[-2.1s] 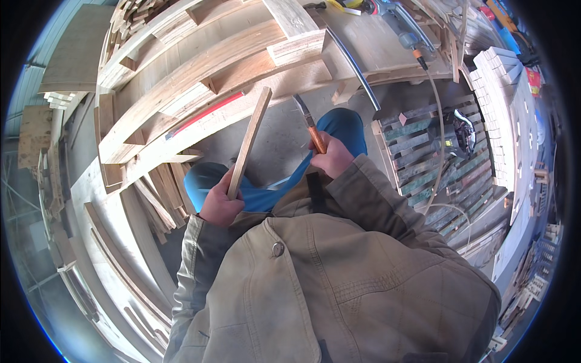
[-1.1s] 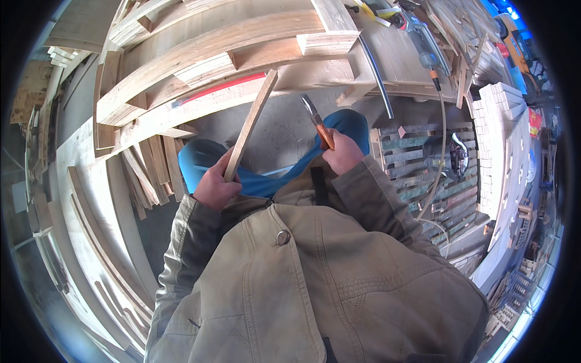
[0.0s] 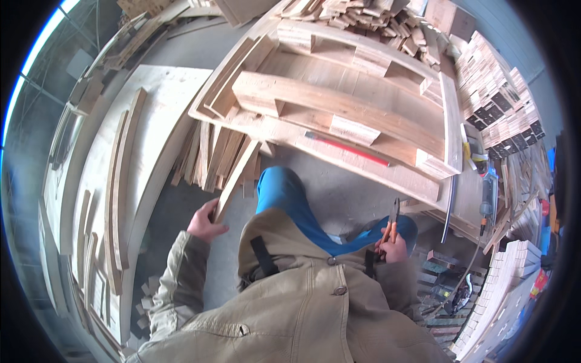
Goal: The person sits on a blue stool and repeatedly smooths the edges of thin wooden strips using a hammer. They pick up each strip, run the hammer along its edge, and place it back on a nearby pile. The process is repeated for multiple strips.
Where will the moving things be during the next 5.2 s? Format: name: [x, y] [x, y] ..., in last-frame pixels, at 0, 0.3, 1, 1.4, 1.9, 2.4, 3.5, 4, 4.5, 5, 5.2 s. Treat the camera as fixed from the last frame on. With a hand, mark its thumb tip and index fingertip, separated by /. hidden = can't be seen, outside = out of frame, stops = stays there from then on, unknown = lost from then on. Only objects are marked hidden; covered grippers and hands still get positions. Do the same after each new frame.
orange-handled pliers: [393, 222] [388, 223] [387, 228] [386, 233] [387, 236] [389, 228] [392, 225] [392, 225] [396, 225] stops
thin wooden strip: [232, 180] [227, 129] [252, 54] outside outside [286, 11] hidden hidden hidden hidden hidden
thin wooden strip: [451, 121] [451, 121] [451, 121] [451, 121] [451, 121] [451, 121] [451, 121] [451, 121] [432, 112] [423, 88] [413, 78]
left hand: [226, 229]/[219, 200] [219, 199]/[211, 161] [236, 133]/[227, 115] [286, 27]/[279, 28] outside [265, 22]/[262, 27] [285, 84]/[284, 70] [413, 112]/[404, 90] [435, 117]/[429, 114] [433, 105]/[436, 103] [430, 103]/[433, 97]

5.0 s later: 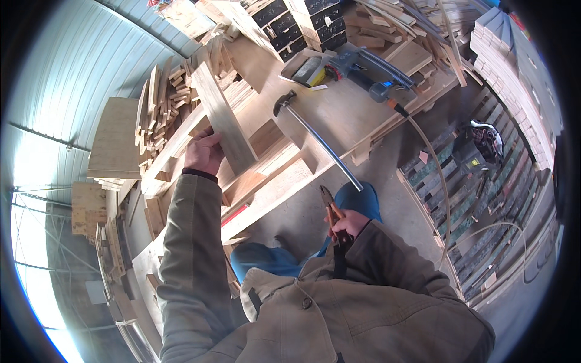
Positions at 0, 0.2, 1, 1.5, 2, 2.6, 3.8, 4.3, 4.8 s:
orange-handled pliers: [331, 209] [333, 206] [334, 205] [335, 203] [322, 211] [331, 209] [326, 210] [296, 239] [271, 247]
thin wooden strip: [221, 114] [203, 128] [207, 177] [230, 181] [267, 235] stops
left hand: [217, 133]/[222, 122] [197, 155]/[201, 140] [212, 237]/[208, 229] [205, 254]/[206, 248] [230, 258]/[230, 253] [248, 251]/[248, 247] [233, 278]/[233, 274] [229, 293]/[231, 290] [223, 305]/[224, 302]
right hand: [336, 227]/[328, 221] [336, 226]/[329, 219] [337, 222]/[330, 215] [339, 220]/[333, 213] [330, 228]/[325, 222] [336, 228]/[331, 222] [330, 226]/[328, 217] [307, 258]/[304, 245] [283, 260]/[282, 255]

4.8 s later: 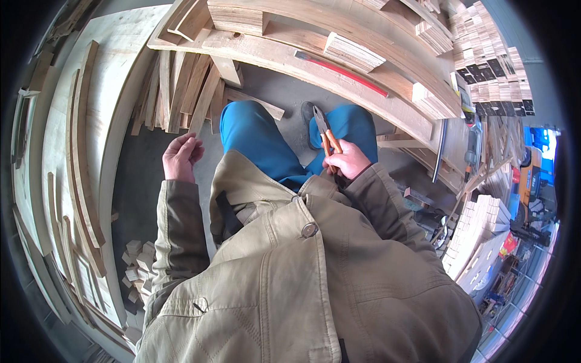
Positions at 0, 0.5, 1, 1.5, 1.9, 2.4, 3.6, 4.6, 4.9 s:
orange-handled pliers: [326, 133] [322, 128] [265, 150] [180, 177] [176, 168] [166, 166] [167, 171] [259, 201] [249, 194]
thin wooden strip: [256, 103] [256, 103] [256, 103] [256, 103] [256, 103] [263, 101] [256, 117] [241, 154] [245, 151]
left hand: [191, 138]/[193, 134] [246, 133]/[243, 125] [254, 138]/[252, 132] [155, 167]/[166, 159] [162, 166]/[173, 157] [155, 170]/[169, 168] [163, 159]/[167, 158] [230, 169]/[249, 154] [244, 176]/[251, 155]
right hand: [329, 157]/[325, 150] [327, 148]/[322, 143] [279, 169]/[270, 156] [251, 121]/[256, 115] [271, 121]/[277, 109] [265, 115]/[269, 95] [252, 129]/[254, 115] [254, 144]/[229, 131] [247, 144]/[230, 128]

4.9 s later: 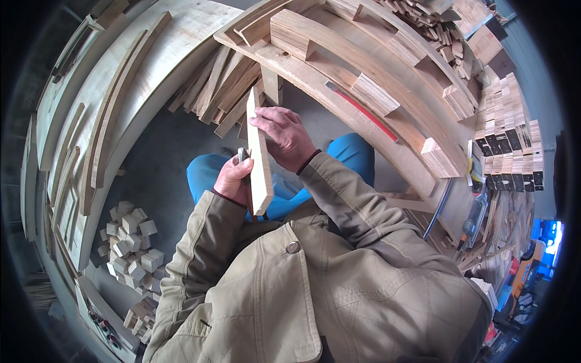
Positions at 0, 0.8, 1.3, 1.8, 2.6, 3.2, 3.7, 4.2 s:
orange-handled pliers: [247, 181] [237, 161] [263, 165] [295, 131] [273, 144] stops
thin wooden strip: [259, 152] [221, 116] [192, 115] [177, 140] [219, 149] [226, 146] stops
left hand: [249, 163]/[261, 151] [237, 134]/[229, 133] [203, 131]/[199, 122] [189, 163]/[183, 151] [212, 182]/[205, 185] [218, 180]/[211, 181] stops
right hand: [262, 141]/[253, 120] [259, 201]/[258, 188] [272, 187]/[268, 182] [288, 159]/[287, 155] stops

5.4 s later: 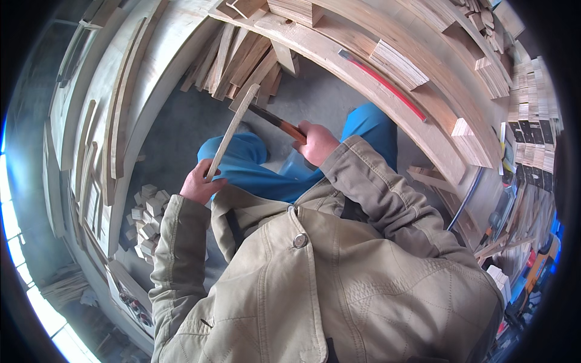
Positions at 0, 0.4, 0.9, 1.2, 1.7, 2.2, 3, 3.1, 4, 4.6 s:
orange-handled pliers: [281, 124] [289, 121] [293, 108] [279, 94] [281, 96] [291, 104] [293, 113] [293, 112] [290, 105] [291, 104]
thin wooden strip: [231, 132] [230, 126] [249, 110] [248, 96] [244, 101] [242, 112] [244, 121] [245, 121] [254, 109] [266, 105]
left hand: [225, 182]/[218, 164] [216, 186]/[210, 163] [240, 173]/[236, 153] [263, 164]/[258, 143] [257, 170]/[253, 149] [243, 178]/[242, 157] [234, 184]/[234, 162] [235, 184]/[234, 163] [260, 174]/[256, 153] [269, 169]/[262, 152]
right hand: [294, 144]/[298, 135] [298, 140]/[303, 134] [301, 134]/[304, 129] [284, 123]/[289, 120] [288, 126]/[292, 121] [306, 131]/[307, 120] [310, 139]/[310, 127] [310, 139]/[309, 128] [301, 136]/[299, 125] [290, 132]/[284, 124]

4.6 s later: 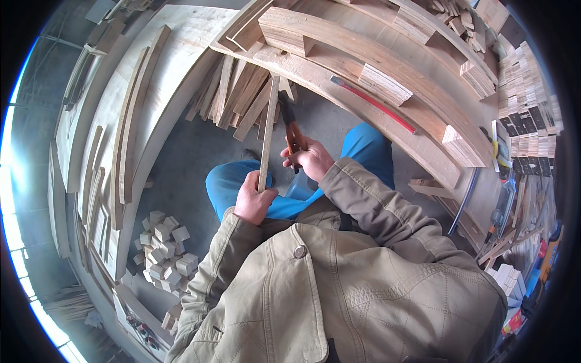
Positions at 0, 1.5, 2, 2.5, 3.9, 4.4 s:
orange-handled pliers: [291, 130] [290, 122] [292, 122] [294, 122] [322, 129] [314, 138]
thin wooden strip: [269, 132] [275, 132] [279, 133] [277, 134] [236, 156] [240, 153]
left hand: [275, 191]/[267, 176] [282, 190]/[276, 177] [283, 192]/[277, 178] [280, 194]/[279, 179] [243, 207]/[243, 187] [247, 209]/[246, 191]
right hand: [291, 156]/[286, 148] [283, 151]/[283, 138] [283, 152]/[285, 135] [288, 153]/[288, 139] [331, 156]/[328, 146] [330, 159]/[325, 144]

